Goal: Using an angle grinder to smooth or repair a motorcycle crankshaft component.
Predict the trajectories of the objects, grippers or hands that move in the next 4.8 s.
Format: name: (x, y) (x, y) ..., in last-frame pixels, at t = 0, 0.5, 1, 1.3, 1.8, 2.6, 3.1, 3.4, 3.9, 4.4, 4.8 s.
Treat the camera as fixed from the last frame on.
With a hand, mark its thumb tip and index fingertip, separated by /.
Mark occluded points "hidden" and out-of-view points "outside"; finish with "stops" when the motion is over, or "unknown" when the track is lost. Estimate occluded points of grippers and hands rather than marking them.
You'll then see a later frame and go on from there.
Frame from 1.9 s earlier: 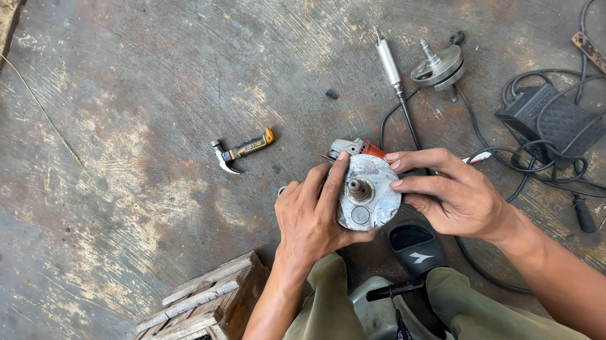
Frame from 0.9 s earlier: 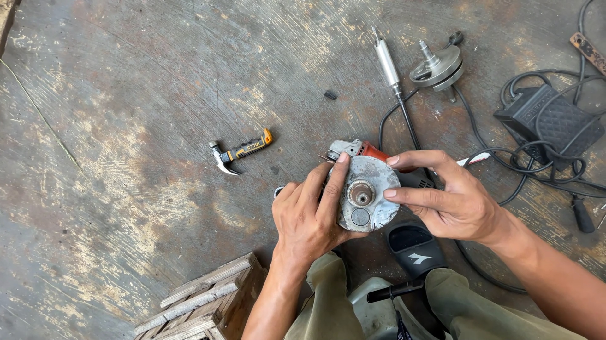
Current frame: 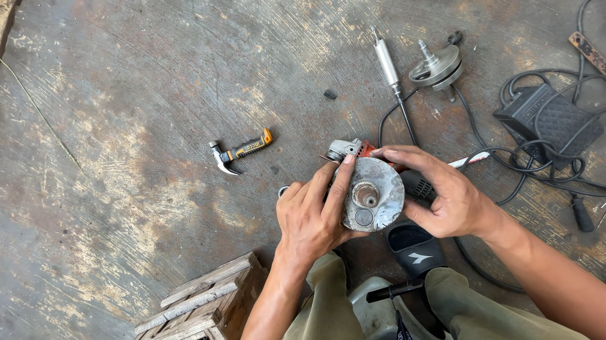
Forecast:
left hand: (377, 215)/(349, 155) (382, 207)/(366, 155) (352, 198)/(370, 152) (362, 203)/(368, 154) (382, 231)/(356, 176) (389, 230)/(358, 177) (390, 236)/(365, 176) (390, 241)/(365, 177) (390, 242)/(365, 178) (392, 238)/(365, 178) (390, 221)/(362, 181)
right hand: (399, 205)/(389, 153) (381, 213)/(377, 153) (379, 210)/(379, 151) (377, 211)/(377, 149) (383, 222)/(381, 166) (386, 218)/(381, 165) (389, 221)/(385, 165) (390, 224)/(387, 167) (391, 225)/(388, 169) (392, 225)/(388, 170) (392, 221)/(388, 176)

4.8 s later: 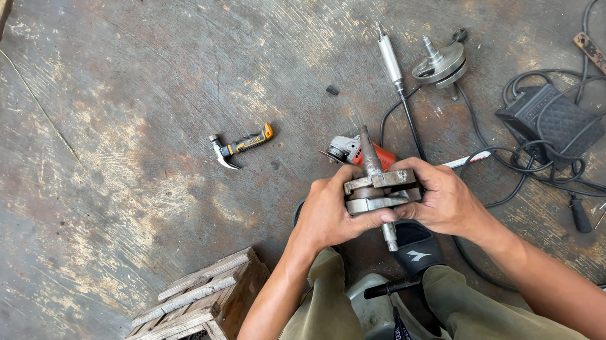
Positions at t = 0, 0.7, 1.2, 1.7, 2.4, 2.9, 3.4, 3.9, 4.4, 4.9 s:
left hand: (390, 219)/(363, 179) (396, 207)/(374, 185) (393, 208)/(372, 187) (393, 210)/(371, 188) (391, 225)/(368, 190) (391, 227)/(368, 188) (391, 226)/(370, 184) (391, 225)/(370, 183) (390, 222)/(371, 187) (389, 219)/(370, 190)
right hand: (392, 219)/(389, 174) (395, 191)/(420, 192) (394, 190)/(420, 192) (392, 197)/(416, 190) (392, 217)/(410, 182) (393, 224)/(406, 179) (392, 224)/(405, 176) (392, 221)/(405, 178) (392, 212)/(414, 185) (391, 207)/(417, 188)

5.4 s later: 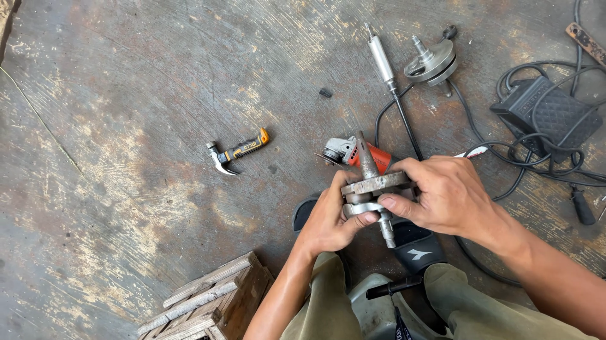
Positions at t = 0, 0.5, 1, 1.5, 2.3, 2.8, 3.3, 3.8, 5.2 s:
motorcycle crankshaft with connecting rod: (375, 193) (365, 210) (372, 266) (391, 335) (390, 307) outside outside outside outside
left hand: (374, 218)/(359, 185) (361, 232)/(352, 188) (352, 278)/(355, 240) outside (372, 336)/(364, 285) outside/(356, 322) outside/(352, 336) outside/(347, 339) outside
right hand: (386, 201)/(397, 177) (395, 208)/(392, 186) (400, 276)/(395, 241) outside/(395, 266) (408, 291)/(390, 281) (450, 330)/outside (449, 332)/outside outside (438, 295)/(404, 327)

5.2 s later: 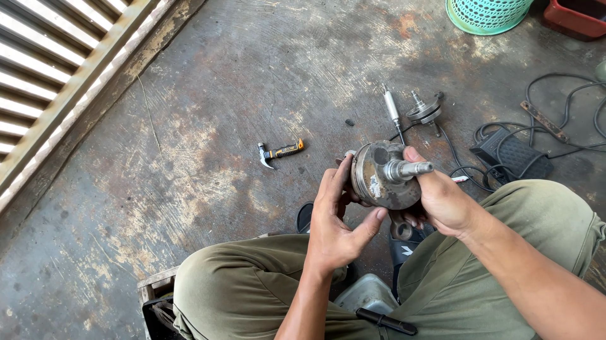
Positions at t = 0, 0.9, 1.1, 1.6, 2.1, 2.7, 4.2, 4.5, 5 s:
left hand: (388, 211)/(349, 152) (395, 214)/(353, 160) (396, 215)/(355, 163) (386, 216)/(355, 160) (378, 214)/(350, 157) (378, 213)/(352, 156) (375, 209)/(351, 154) (372, 205)/(352, 157) (367, 199)/(351, 157)
right hand: (411, 147)/(390, 192) (408, 151)/(366, 161) (411, 151)/(371, 158) (415, 154)/(382, 164) (416, 160)/(398, 194) (413, 156)/(404, 198) (412, 158)/(400, 191) (407, 158)/(396, 190) (409, 156)/(395, 189)

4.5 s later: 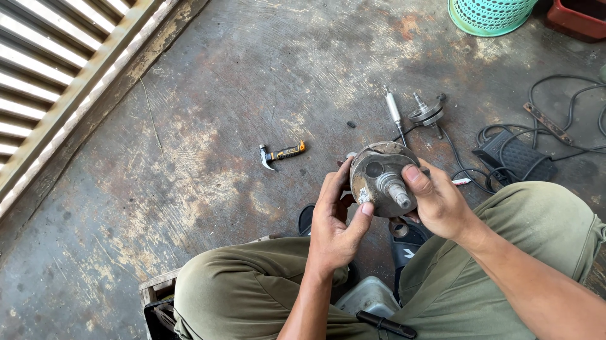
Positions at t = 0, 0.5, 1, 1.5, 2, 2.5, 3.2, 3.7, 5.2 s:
motorcycle crankshaft with connecting rod: (383, 180) (383, 179) (383, 179) (381, 197) (385, 198) (384, 198) (381, 196) (381, 195) (386, 179)
left hand: (373, 205)/(353, 158) (368, 199)/(352, 158) (374, 205)/(351, 157) (356, 199)/(354, 173) (357, 200)/(358, 188) (356, 200)/(356, 188) (356, 199)/(354, 184) (356, 199)/(354, 184) (352, 196)/(355, 166)
right hand: (408, 158)/(397, 191) (409, 156)/(396, 189) (405, 156)/(394, 184) (384, 219)/(398, 174) (387, 208)/(396, 176) (385, 213)/(396, 178) (387, 216)/(395, 176) (387, 216)/(397, 176) (407, 161)/(403, 190)

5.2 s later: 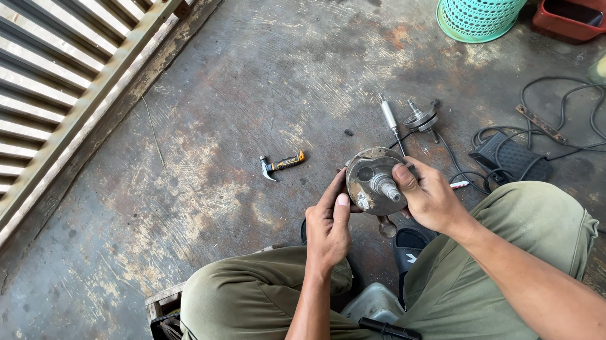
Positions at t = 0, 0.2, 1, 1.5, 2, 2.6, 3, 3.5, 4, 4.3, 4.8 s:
motorcycle crankshaft with connecting rod: (378, 181) (379, 181) (378, 180) (377, 179) (378, 176) (379, 173) (384, 170) (388, 178) (385, 185) (387, 181) (380, 187)
left hand: (345, 199)/(347, 169) (344, 197)/(350, 170) (347, 196)/(348, 172) (346, 196)/(347, 172) (370, 208)/(348, 173) (379, 212)/(350, 175) (355, 215)/(349, 174) (322, 183)/(304, 167) (330, 174)/(303, 171) (352, 191)/(353, 166) (355, 181)/(368, 187)
right hand: (398, 163)/(396, 192) (400, 159)/(398, 192) (399, 157)/(395, 192) (404, 153)/(398, 190) (390, 170)/(391, 172) (405, 152)/(392, 173) (412, 140)/(386, 159) (399, 144)/(387, 164) (379, 165)/(377, 168) (380, 152)/(382, 167) (370, 161)/(387, 171)

